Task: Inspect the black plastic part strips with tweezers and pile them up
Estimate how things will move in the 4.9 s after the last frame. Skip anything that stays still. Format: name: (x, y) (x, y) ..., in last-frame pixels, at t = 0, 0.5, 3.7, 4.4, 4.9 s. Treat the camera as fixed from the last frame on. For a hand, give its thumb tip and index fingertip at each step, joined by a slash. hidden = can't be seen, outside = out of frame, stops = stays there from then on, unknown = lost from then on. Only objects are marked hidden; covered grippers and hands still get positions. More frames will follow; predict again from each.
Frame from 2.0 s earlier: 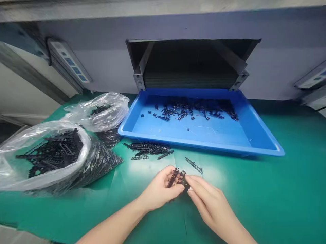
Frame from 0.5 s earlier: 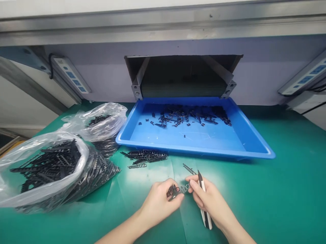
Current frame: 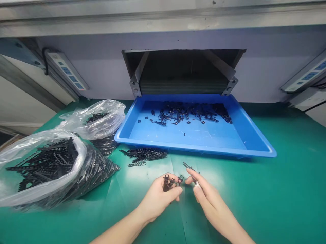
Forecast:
black and white tweezers: (197, 186) (186, 190) (202, 195) (208, 191) (194, 192)
bunch of black plastic strips: (170, 183) (171, 183) (167, 186) (177, 190) (176, 187)
left hand: (182, 189)/(178, 183) (180, 187)/(177, 184) (171, 184)/(171, 184) (190, 195)/(185, 188) (191, 191)/(181, 187)
right hand: (192, 186)/(184, 172) (188, 191)/(178, 179) (190, 191)/(186, 194) (198, 189)/(190, 180) (196, 195)/(183, 184)

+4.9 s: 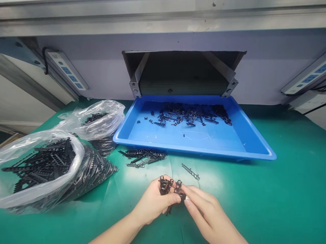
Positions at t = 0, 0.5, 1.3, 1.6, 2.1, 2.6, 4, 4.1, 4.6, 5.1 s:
black and white tweezers: (185, 197) (184, 194) (197, 178) (196, 179) (198, 198) (186, 188) (184, 186) (186, 186) (190, 192) (196, 187)
bunch of black plastic strips: (168, 190) (170, 188) (166, 186) (160, 180) (171, 188) (166, 179) (168, 180) (167, 179) (152, 162) (172, 183)
black plastic strip: (191, 171) (191, 171) (191, 171) (186, 175) (186, 192) (177, 178) hidden hidden hidden hidden
left hand: (182, 195)/(173, 191) (179, 194)/(174, 190) (176, 187)/(171, 186) (168, 173)/(166, 175) (185, 196)/(180, 195) (177, 183)/(177, 183) (178, 184)/(172, 185) (176, 184)/(171, 185) (149, 164)/(154, 161) (179, 190)/(176, 189)
right hand: (188, 200)/(175, 188) (188, 198)/(176, 185) (191, 177)/(190, 167) (192, 178)/(191, 177) (185, 193)/(179, 190) (186, 190)/(177, 179) (187, 190)/(179, 178) (187, 189)/(179, 178) (182, 191)/(178, 183) (188, 183)/(184, 175)

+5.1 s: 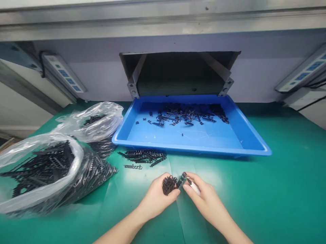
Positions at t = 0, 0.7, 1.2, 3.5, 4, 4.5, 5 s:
black and white tweezers: (194, 186) (187, 186) (186, 184) hidden hidden (191, 194) (193, 183)
left hand: (176, 190)/(173, 190) (180, 180)/(178, 186) (182, 179)/(179, 186) (122, 177)/(125, 161) (142, 177)/(145, 160) (149, 170)/(156, 166) (183, 193)/(182, 194)

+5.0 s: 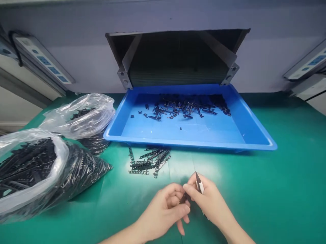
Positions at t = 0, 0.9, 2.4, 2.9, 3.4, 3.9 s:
black and white tweezers: (200, 186) (175, 195) (180, 208) (194, 217) (189, 234) (175, 204)
bunch of black plastic strips: (185, 198) (170, 189) hidden (159, 198) (154, 203) (156, 198)
left hand: (190, 201)/(188, 199) (169, 192)/(169, 187) (143, 177)/(141, 176) (162, 195)/(163, 187) (167, 207)/(172, 205) (167, 198)/(165, 192)
right hand: (184, 184)/(190, 192) (178, 197)/(167, 183) (166, 203)/(163, 196) (171, 202)/(176, 209) (165, 214)/(168, 228) (177, 207)/(167, 190)

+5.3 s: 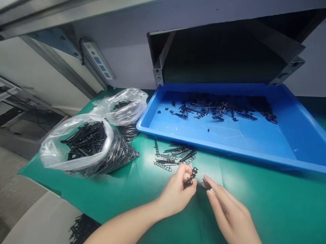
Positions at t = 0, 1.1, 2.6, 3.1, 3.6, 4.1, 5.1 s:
black and white tweezers: (208, 186) (241, 206) (217, 197) (211, 195) hidden hidden (223, 200)
bunch of black plastic strips: (191, 178) (201, 192) (200, 184) (196, 184) (149, 146) (154, 156) (197, 187)
left hand: (194, 178)/(191, 175) (211, 188)/(204, 196) (209, 192)/(205, 188) (208, 190)/(203, 191) (150, 152)/(154, 148) (162, 162)/(164, 160) (215, 193)/(205, 186)
right hand: (211, 195)/(205, 178) (224, 193)/(216, 199) (222, 202)/(208, 186) (216, 202)/(205, 186) unknown

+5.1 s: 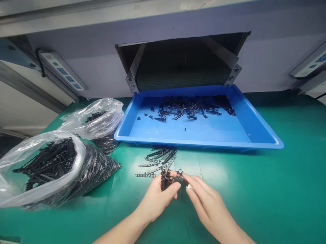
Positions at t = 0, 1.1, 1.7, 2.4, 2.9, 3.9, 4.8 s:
black and white tweezers: (188, 186) (182, 186) (195, 194) (202, 198) (182, 187) (180, 184) (189, 193)
bunch of black plastic strips: (169, 180) (166, 182) (141, 165) (172, 187) (167, 180) (160, 178) (160, 196)
black plastic strip: (146, 176) (146, 176) (146, 176) (146, 176) (146, 176) (146, 176) (176, 197)
left hand: (181, 182)/(177, 178) (177, 180)/(173, 183) (139, 168)/(139, 169) (182, 194)/(179, 191) (177, 184)/(173, 189) (169, 175)/(163, 179) (160, 202)/(157, 200)
right hand: (190, 189)/(180, 177) (185, 190)/(177, 176) (183, 190)/(185, 199) (186, 183)/(189, 195) (183, 190)/(174, 178) (183, 188)/(175, 176) (175, 190)/(173, 194)

